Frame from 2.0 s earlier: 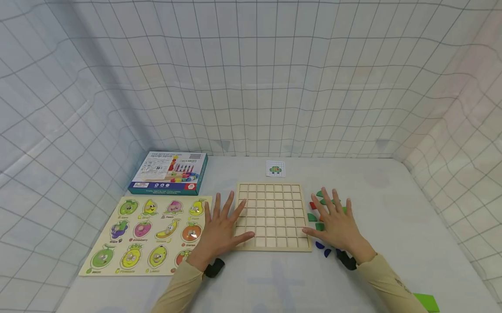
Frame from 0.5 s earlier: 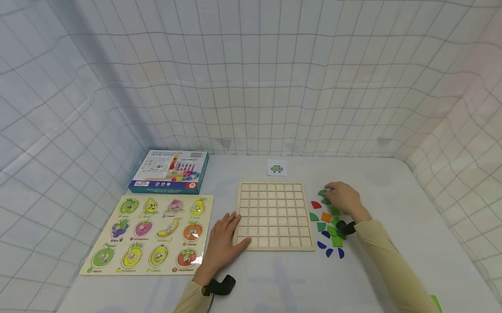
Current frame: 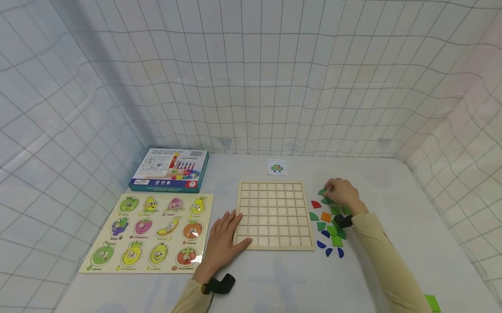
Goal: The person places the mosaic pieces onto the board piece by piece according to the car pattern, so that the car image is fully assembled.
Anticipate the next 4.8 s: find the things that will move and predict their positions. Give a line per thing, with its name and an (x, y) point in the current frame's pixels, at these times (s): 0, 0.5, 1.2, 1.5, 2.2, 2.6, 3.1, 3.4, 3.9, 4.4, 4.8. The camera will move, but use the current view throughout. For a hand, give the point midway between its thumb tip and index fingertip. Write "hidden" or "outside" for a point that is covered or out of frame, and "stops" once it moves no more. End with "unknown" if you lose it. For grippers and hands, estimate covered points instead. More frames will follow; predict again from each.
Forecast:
dark green quarter-circle tile: (322, 192) (322, 193) (287, 195) (272, 199) (263, 202) stops
right hand: (317, 192) (316, 192) (279, 194) (266, 197) (256, 200) (256, 200) (256, 201) (259, 201) (282, 197) (321, 202) (339, 209)

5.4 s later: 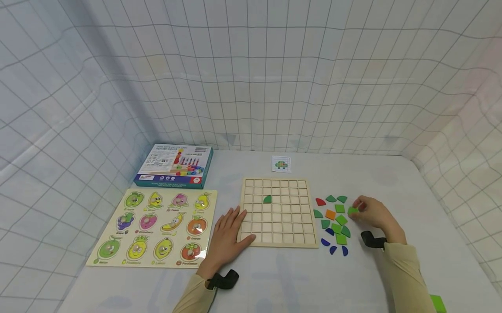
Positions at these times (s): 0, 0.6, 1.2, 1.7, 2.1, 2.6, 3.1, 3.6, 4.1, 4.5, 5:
light green square tile: (353, 210) (353, 211) (329, 199) (297, 200) (282, 199) (277, 198) stops
right hand: (343, 212) (344, 213) (319, 201) (289, 199) (274, 197) (270, 197) (270, 198) (271, 198) (275, 200) (300, 197) (330, 194)

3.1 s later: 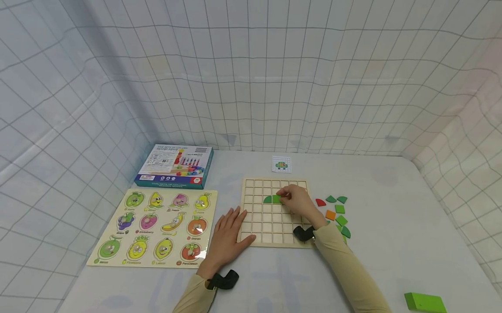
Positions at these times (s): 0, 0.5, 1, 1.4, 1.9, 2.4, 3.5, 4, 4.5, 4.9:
dark green quarter-circle tile: (342, 199) (342, 199) (342, 199) (342, 199) (342, 199) (342, 199) (344, 197) (310, 199) (288, 199) (285, 199)
right hand: (270, 198) (271, 198) (275, 200) (300, 197) (330, 195) (333, 199) (336, 199) (303, 201) (282, 199) (279, 198)

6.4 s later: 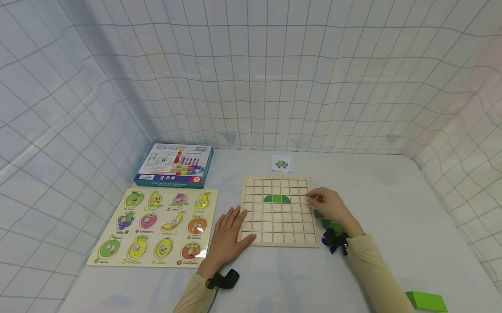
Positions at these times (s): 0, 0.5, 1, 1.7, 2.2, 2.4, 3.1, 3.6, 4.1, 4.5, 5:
dark green quarter-circle tile: (331, 198) (331, 198) (329, 198) (330, 197) (330, 192) (318, 193) (271, 206) (259, 206) stops
right hand: (299, 198) (322, 196) (322, 198) (323, 198) (319, 193) (305, 195) (264, 206) (253, 205) stops

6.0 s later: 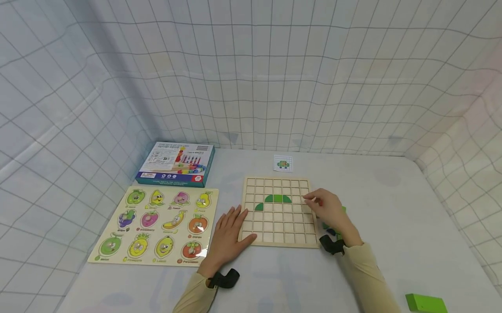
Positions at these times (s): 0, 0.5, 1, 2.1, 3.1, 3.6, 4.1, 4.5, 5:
light green square tile: (342, 209) (342, 209) (341, 208) (336, 200) (275, 208) (268, 206) stops
right hand: (297, 201) (326, 205) (331, 210) (323, 202) (267, 209) (260, 206) (261, 205) (261, 205) (269, 209)

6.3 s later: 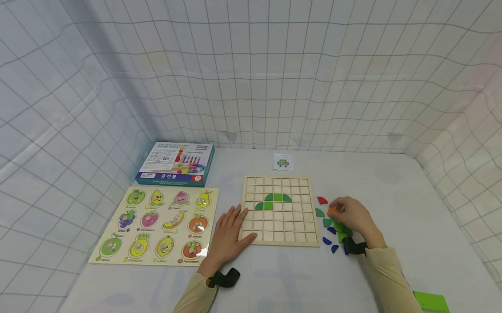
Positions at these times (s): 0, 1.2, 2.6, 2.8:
orange square tile: (333, 211) (332, 209) (279, 207) (278, 206)
right hand: (321, 212) (320, 209) (271, 207) (271, 206)

